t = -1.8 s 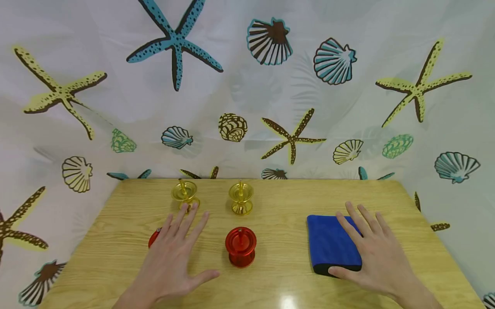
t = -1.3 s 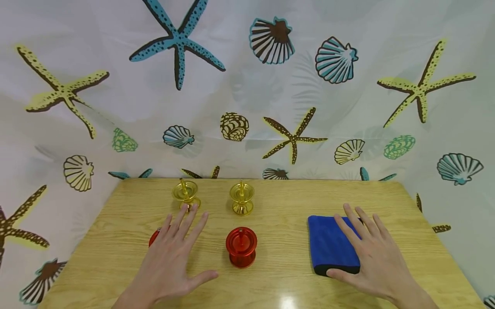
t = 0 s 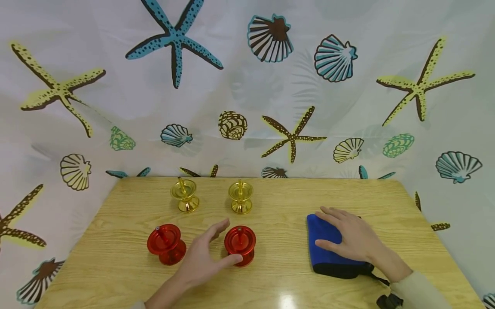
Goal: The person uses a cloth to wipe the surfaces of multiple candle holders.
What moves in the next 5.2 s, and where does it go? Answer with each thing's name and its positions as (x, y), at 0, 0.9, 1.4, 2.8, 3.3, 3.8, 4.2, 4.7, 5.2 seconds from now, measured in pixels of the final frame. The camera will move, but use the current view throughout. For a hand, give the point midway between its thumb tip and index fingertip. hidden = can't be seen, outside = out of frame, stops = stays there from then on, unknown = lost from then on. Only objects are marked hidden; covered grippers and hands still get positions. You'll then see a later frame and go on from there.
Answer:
red metallic candle holder: (241, 245) (241, 245) (241, 246) (243, 246) (253, 242) (262, 243) (266, 244) (272, 248) (273, 248)
blue cloth with black trim: (336, 245) (336, 245) (338, 246) (341, 244) (325, 241) (317, 244) (312, 247) (316, 254) (310, 259)
left hand: (225, 228) (230, 231) (230, 232) (233, 231) (243, 227) (252, 231) (255, 232) (259, 234) (263, 234)
right hand: (296, 219) (295, 215) (296, 213) (310, 213) (304, 211) (295, 215) (287, 218) (282, 222) (274, 225)

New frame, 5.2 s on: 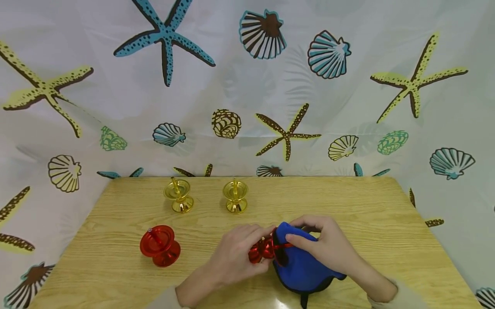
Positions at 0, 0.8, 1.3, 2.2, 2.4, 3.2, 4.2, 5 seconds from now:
blue cloth with black trim: (304, 259) (292, 245) (295, 249) (298, 259) (296, 252) (296, 255) (301, 255) (304, 264)
right hand: (269, 225) (270, 246) (268, 239) (266, 237) (267, 242) (269, 245) (278, 243) (268, 230)

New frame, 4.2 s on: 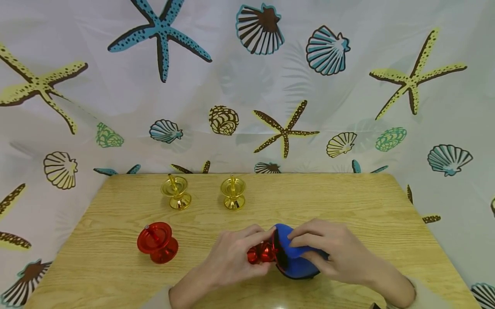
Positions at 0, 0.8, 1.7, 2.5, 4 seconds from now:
red metallic candle holder: (268, 251) (269, 251) (266, 252) (259, 243) (260, 240)
blue cloth with black trim: (298, 252) (301, 261) (294, 249) (302, 236) (297, 266)
left hand: (259, 237) (260, 237) (258, 238) (254, 230) (255, 228)
right hand: (275, 241) (265, 227) (274, 235) (286, 210) (256, 230)

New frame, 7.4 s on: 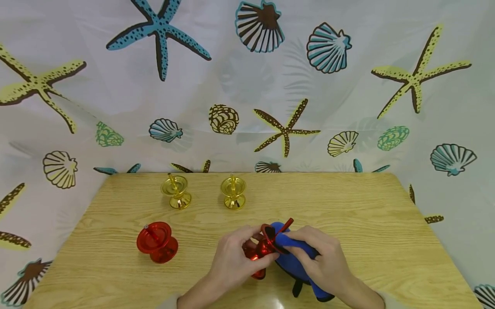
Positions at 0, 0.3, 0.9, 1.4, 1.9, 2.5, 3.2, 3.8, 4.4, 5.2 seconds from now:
red metallic candle holder: (265, 246) (266, 249) (265, 250) (267, 254) (266, 255) (267, 248) (264, 238) (264, 235) (264, 235) (266, 239)
blue cloth with black trim: (299, 258) (301, 268) (300, 265) (303, 260) (301, 254) (302, 257) (300, 259) (298, 256) (296, 258) (297, 264)
left hand: (258, 233) (259, 236) (258, 236) (261, 239) (259, 240) (259, 233) (255, 220) (253, 220) (253, 221) (255, 225)
right hand: (268, 234) (262, 234) (265, 241) (278, 232) (280, 225) (278, 231) (279, 232) (275, 229) (265, 226) (265, 231)

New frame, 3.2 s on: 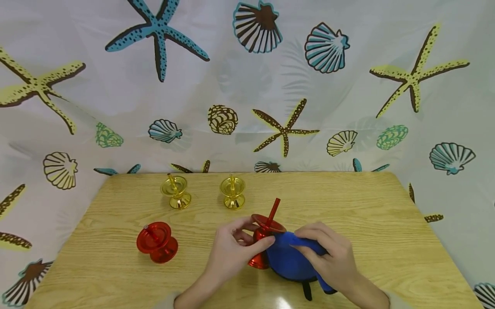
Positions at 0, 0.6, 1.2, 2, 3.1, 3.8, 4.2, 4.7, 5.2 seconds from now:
red metallic candle holder: (263, 238) (263, 235) (263, 235) (265, 238) (265, 241) (265, 240) (265, 237) (259, 227) (266, 238)
blue cloth with black trim: (299, 258) (297, 255) (295, 258) (296, 263) (297, 266) (298, 265) (297, 261) (299, 256) (310, 240)
left hand: (254, 220) (253, 220) (252, 221) (254, 225) (255, 226) (254, 225) (254, 223) (248, 215) (251, 233)
right hand: (277, 232) (273, 229) (264, 226) (264, 231) (271, 233) (263, 228) (271, 230) (284, 227) (289, 209)

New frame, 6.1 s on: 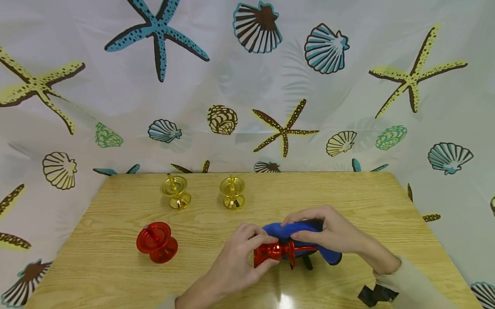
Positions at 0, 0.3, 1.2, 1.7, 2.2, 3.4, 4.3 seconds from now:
red metallic candle holder: (278, 251) (278, 251) (271, 244) (270, 245) (275, 250) stops
blue cloth with black trim: (303, 238) (305, 239) (291, 230) (289, 234) (305, 245) (292, 230) (299, 242)
right hand: (271, 222) (271, 230) (269, 252) (263, 242) (262, 226) (263, 251) (262, 228)

